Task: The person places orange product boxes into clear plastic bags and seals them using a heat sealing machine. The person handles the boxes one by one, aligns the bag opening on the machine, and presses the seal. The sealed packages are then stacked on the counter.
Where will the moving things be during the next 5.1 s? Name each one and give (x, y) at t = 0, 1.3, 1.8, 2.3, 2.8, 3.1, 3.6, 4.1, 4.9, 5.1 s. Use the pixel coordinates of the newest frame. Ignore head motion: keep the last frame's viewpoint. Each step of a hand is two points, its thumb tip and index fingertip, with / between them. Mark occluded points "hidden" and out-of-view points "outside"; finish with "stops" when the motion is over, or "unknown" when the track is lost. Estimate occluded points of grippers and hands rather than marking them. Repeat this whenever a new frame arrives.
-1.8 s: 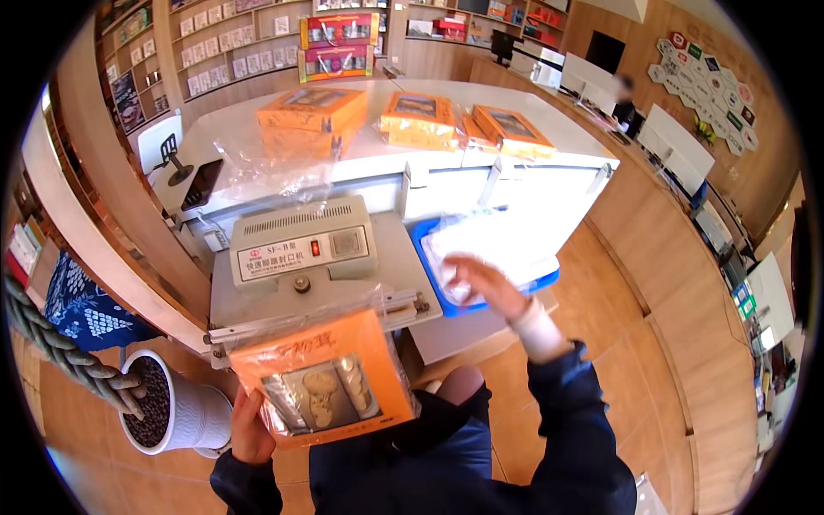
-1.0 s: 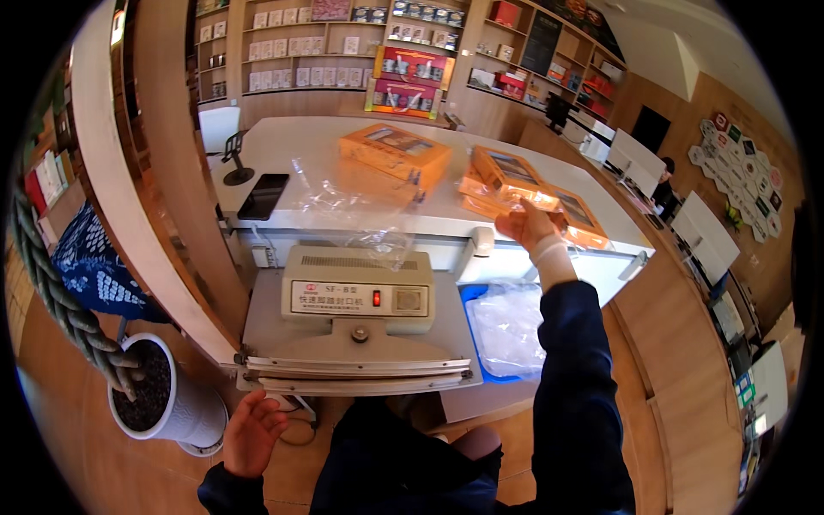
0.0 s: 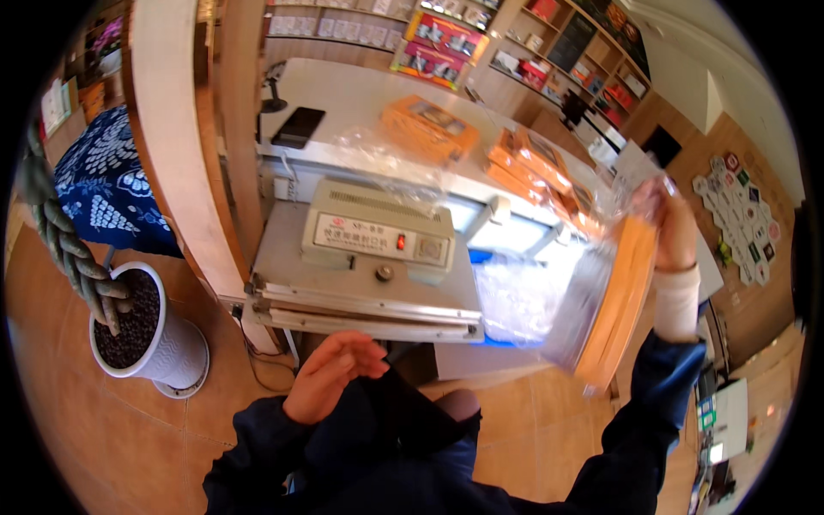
orange product box in clear plastic bag: (608, 299) (425, 420) (430, 424) (436, 427) (447, 428) (453, 424) (463, 433) (437, 434) (444, 422) (444, 416)
left hand: (348, 358)/(367, 339) (336, 405)/(361, 403) (323, 391)/(349, 386) (325, 398)/(345, 395) (366, 419)/(381, 414) (362, 421)/(376, 415) (362, 423)/(368, 418) (347, 411)/(354, 405) (346, 404)/(354, 396) (340, 391)/(349, 387)
right hand: (666, 178)/(648, 189) (481, 409)/(466, 400) (495, 408)/(496, 400) (510, 416)/(506, 403) (522, 409)/(521, 400) (513, 405)/(520, 399) (529, 423)/(537, 410) (537, 449)/(542, 422) (512, 413)/(514, 405) (517, 407)/(519, 399)

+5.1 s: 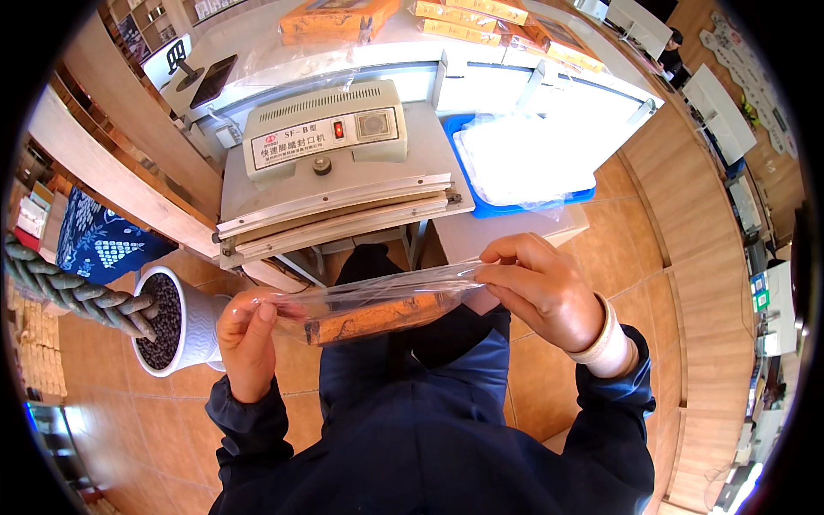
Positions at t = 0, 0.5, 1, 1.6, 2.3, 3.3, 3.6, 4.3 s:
orange product box in clear plastic bag: (382, 313) (371, 339) (389, 339) (395, 319) (389, 325) (387, 330) (396, 330) (367, 333)
left hand: (268, 307)/(278, 300) (235, 376)/(297, 327) (408, 299)/(419, 308) (392, 261)/(393, 253) (371, 279)/(374, 266) (371, 358)/(370, 321) (352, 346)/(356, 320) (311, 336)/(327, 311)
right hand: (497, 288)/(492, 275) (479, 330)/(469, 324) (477, 290)/(467, 284) (441, 254)/(438, 215) (461, 276)/(467, 270) (556, 206)/(542, 173) (454, 263)/(444, 235) (431, 245)/(402, 266)

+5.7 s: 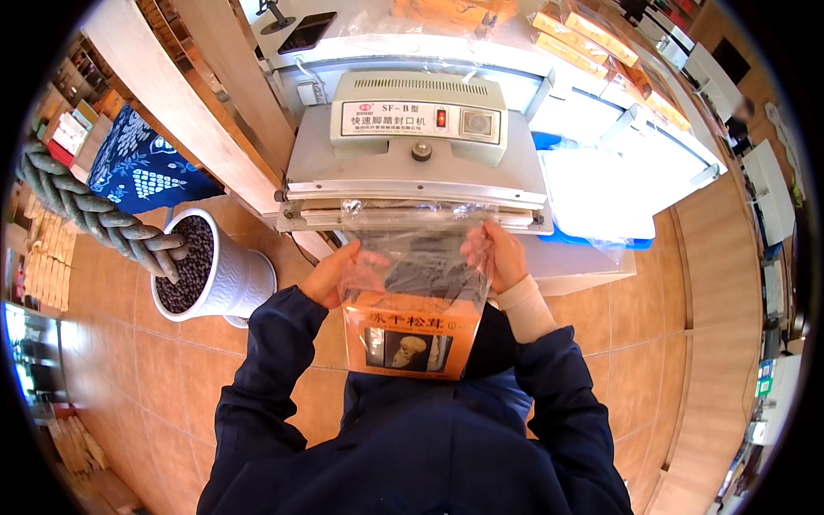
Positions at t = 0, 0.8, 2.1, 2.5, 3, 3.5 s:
orange product box in clear plastic bag: (409, 333) (411, 329) (422, 303) (413, 305) (420, 296) (427, 295)
left hand: (353, 237)/(384, 263) (363, 303)/(373, 285) (353, 238)/(374, 240) (356, 283)/(370, 278) (362, 279)/(377, 274) (348, 231)/(360, 235)
right hand: (490, 222)/(472, 235) (491, 218)/(471, 225) (483, 251)/(475, 242) (496, 233)/(484, 240) (485, 262)/(477, 249) (482, 269)/(476, 250)

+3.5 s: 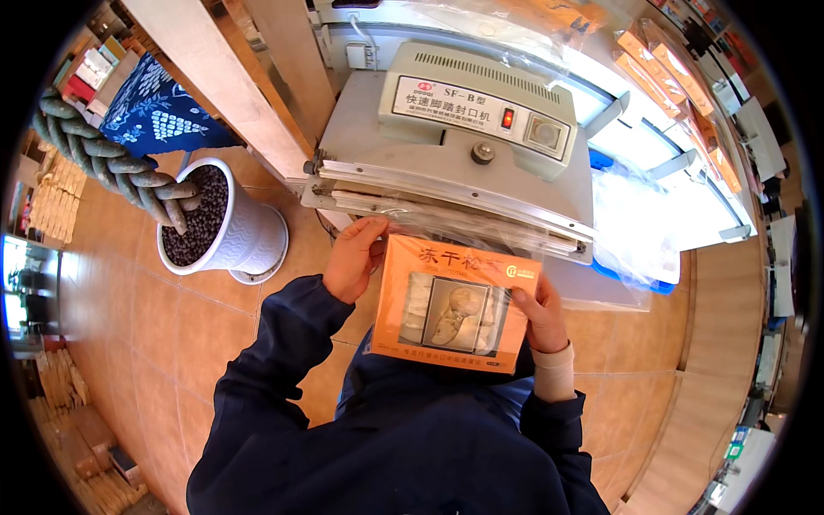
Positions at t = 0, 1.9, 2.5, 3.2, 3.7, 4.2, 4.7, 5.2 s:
orange product box in clear plastic bag: (455, 305) (445, 286) (442, 283) (450, 275) (455, 278) (454, 277) (452, 271) (450, 289)
left hand: (381, 218)/(394, 225) (391, 270)/(404, 262) (387, 266)/(401, 259) (397, 261)/(412, 256) (373, 220)/(384, 213) (380, 210)/(390, 190) (386, 256)/(398, 247) (374, 227)/(394, 231)
right hand: (516, 291)/(514, 266) (562, 182)/(560, 171) (534, 244)/(523, 250) (512, 286)/(502, 273) (515, 285)/(504, 271) (514, 286)/(501, 270) (514, 280)/(500, 268) (513, 293)/(500, 279)

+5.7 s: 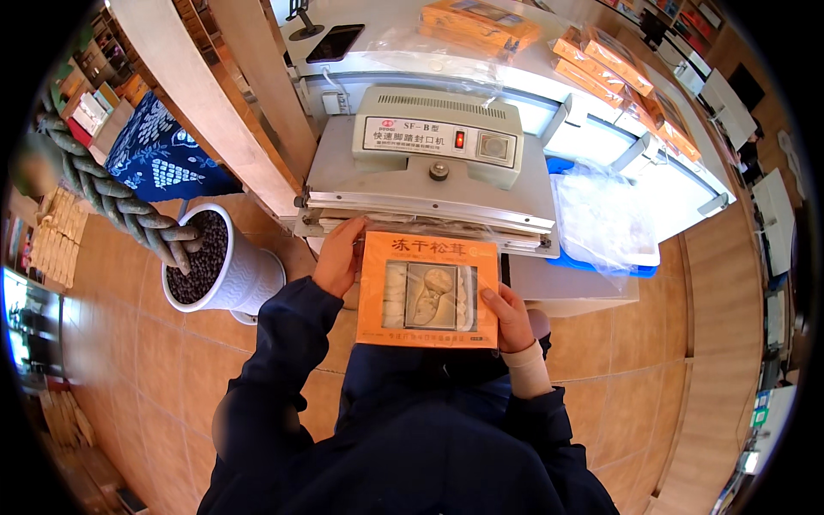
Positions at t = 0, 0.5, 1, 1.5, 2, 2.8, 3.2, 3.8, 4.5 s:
left hand: (359, 220)/(374, 223) (372, 255)/(382, 256) (369, 255)/(377, 255) (371, 257)/(376, 257) (370, 276)/(373, 262) stops

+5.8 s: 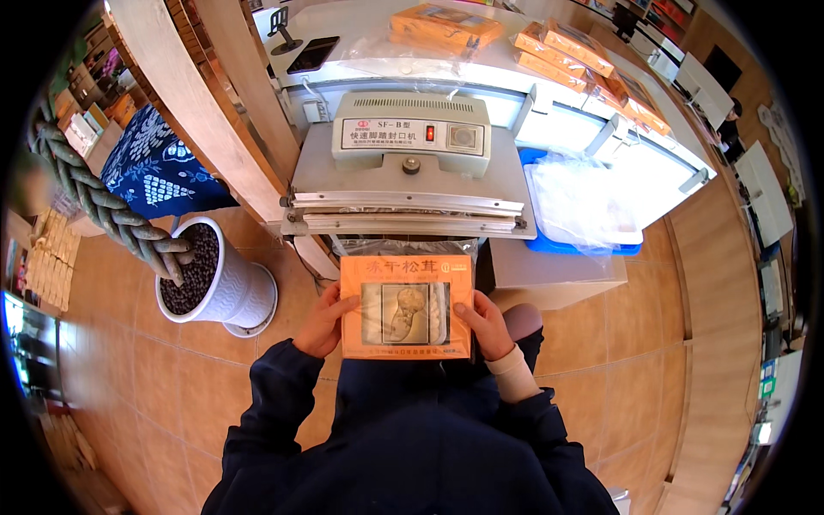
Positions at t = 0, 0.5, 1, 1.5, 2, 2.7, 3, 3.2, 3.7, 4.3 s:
orange product box in clear plastic bag: (406, 306) (378, 319) (391, 304) (414, 298) (440, 257) (555, 170) (663, 90) (671, 95) (636, 76) (636, 76)
clear plastic bag offcut: (412, 216) (416, 213) (543, 184) (633, 123) (635, 127) (635, 127) hidden hidden hidden hidden
left hand: (356, 297)/(361, 280) (325, 315)/(326, 287) (335, 308)/(335, 277) (348, 306)/(348, 273) (350, 272)/(349, 236) (416, 217)/(418, 187) (367, 273)/(371, 263) (359, 288)/(365, 277) (371, 293)/(377, 284) (352, 305)/(357, 296)
right hand: (459, 304)/(453, 293) (469, 253)/(466, 235) (572, 219)/(578, 197) (621, 140)/(641, 134) (615, 203)/(625, 191) (627, 202)/(607, 194) (702, 140)/(691, 140) (695, 130)/(686, 131) (593, 100)/(590, 97) (467, 38)/(461, 36)

